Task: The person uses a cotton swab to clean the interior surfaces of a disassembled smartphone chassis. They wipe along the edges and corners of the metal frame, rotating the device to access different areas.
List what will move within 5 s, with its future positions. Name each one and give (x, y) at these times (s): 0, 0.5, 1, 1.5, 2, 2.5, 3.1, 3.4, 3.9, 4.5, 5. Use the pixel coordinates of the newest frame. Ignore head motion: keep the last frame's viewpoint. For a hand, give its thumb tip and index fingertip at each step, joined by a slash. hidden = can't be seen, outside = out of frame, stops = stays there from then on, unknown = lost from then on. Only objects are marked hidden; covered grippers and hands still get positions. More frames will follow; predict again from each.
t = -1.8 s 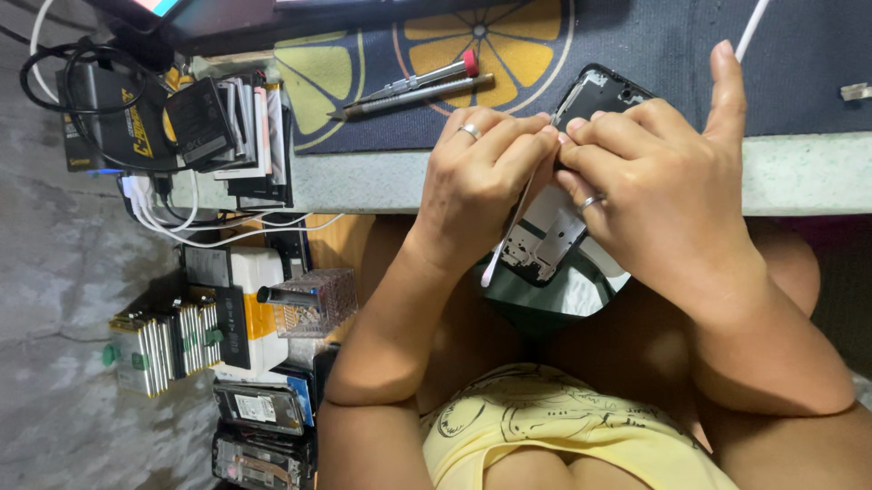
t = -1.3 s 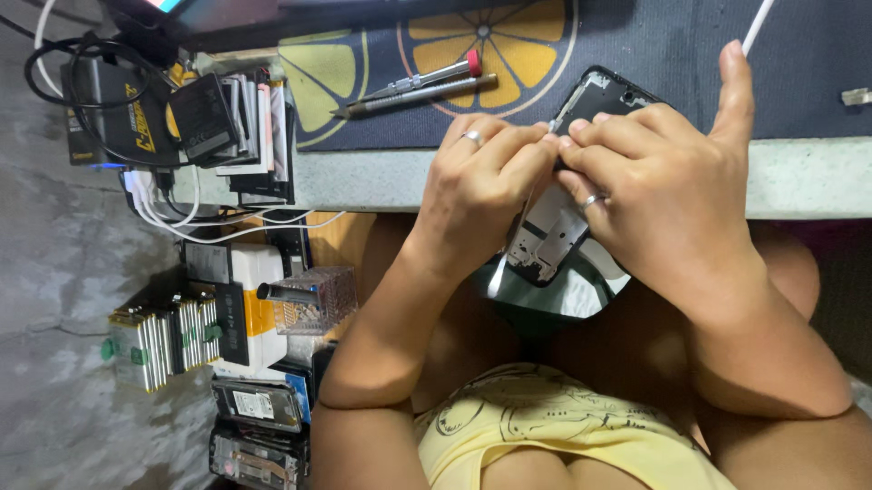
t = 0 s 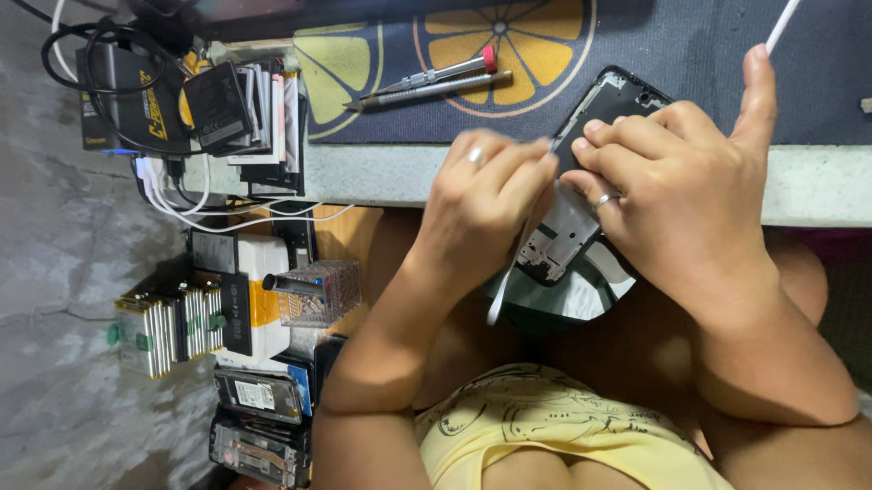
black and silver smartphone chassis: (594, 176) (591, 175) (593, 177) (595, 176) (604, 174) (595, 198) (593, 194) stops
thin double-ended swab-like tool: (522, 237) (536, 204) (517, 239) (517, 236) (536, 219) (536, 220) (532, 214) (520, 222) (506, 219) (506, 235) (496, 221)
left hand: (549, 185)/(546, 164) (562, 161)/(560, 142) (541, 188)/(543, 163) (545, 185)/(545, 161) (561, 179)/(560, 155) (565, 177)/(565, 148) (564, 171)/(563, 143) (557, 184)/(553, 160) (530, 176)/(536, 148) (525, 189)/(533, 172) (530, 175)/(531, 157)
right hand: (590, 182)/(597, 164) (597, 184)/(598, 164) (592, 188)/(595, 166) (595, 188)/(601, 167) (587, 182)/(592, 160) (582, 190)/(584, 174) stops

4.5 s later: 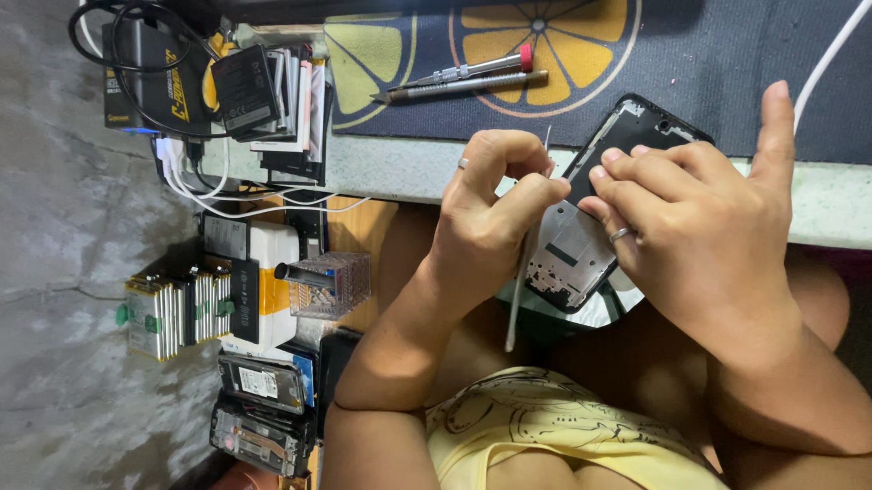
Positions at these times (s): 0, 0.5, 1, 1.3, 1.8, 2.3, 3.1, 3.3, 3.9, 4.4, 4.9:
thin double-ended swab-like tool: (527, 240) (518, 225) (527, 222) (542, 230) (545, 235) (543, 236) (551, 250) (561, 221) (554, 214) (557, 210) (555, 203)
left hand: (549, 194)/(560, 177) (557, 181)/(561, 162) (559, 183)/(575, 159) (571, 199)/(587, 165) (566, 203)/(578, 170) (566, 204)/(571, 174) (571, 207)/(570, 187) (577, 184)/(582, 160) (575, 178)/(585, 145) (573, 173)/(588, 140) (583, 166)/(588, 138)
right hand: (596, 201)/(609, 183) (600, 202)/(611, 180) (598, 203)/(608, 181) (594, 205)/(602, 182) (599, 203)/(603, 184) (603, 206)/(603, 185) (609, 198)/(610, 186) (601, 202)/(609, 191) (601, 199)/(612, 193) (604, 202)/(611, 193) (611, 202)/(614, 202)

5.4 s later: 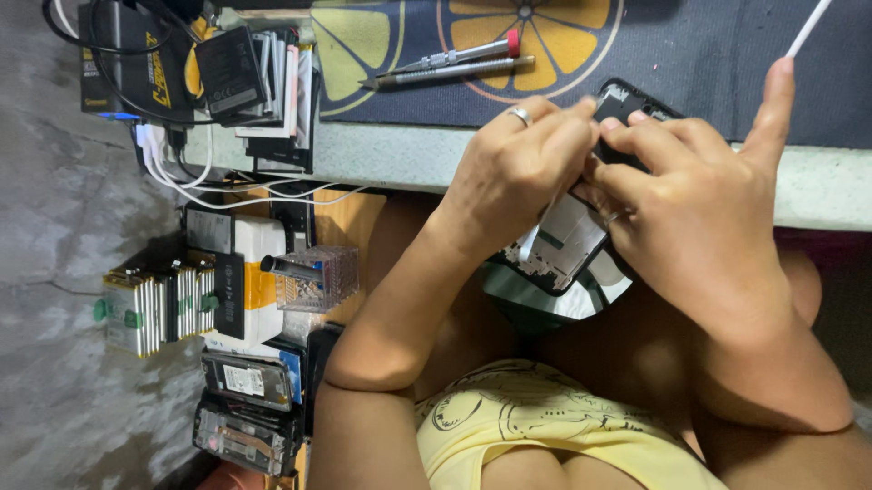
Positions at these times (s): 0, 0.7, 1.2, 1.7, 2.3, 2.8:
black and silver smartphone chassis: (594, 188) (590, 189) (599, 186) (599, 189) (612, 200) (606, 188)
thin double-ended swab-like tool: (556, 186) (557, 161) (533, 120) (529, 150) (559, 220) (560, 223)
left hand: (583, 152)/(582, 134) (596, 120)/(593, 110) (586, 100)/(580, 93) (568, 132)/(567, 121) (561, 221)/(570, 204) (563, 224)/(560, 235)
right hand: (613, 195)/(615, 188) (604, 197)/(616, 196) (601, 192)/(601, 177) (600, 185)/(601, 174) (657, 132)/(642, 126) (632, 97)/(611, 92)

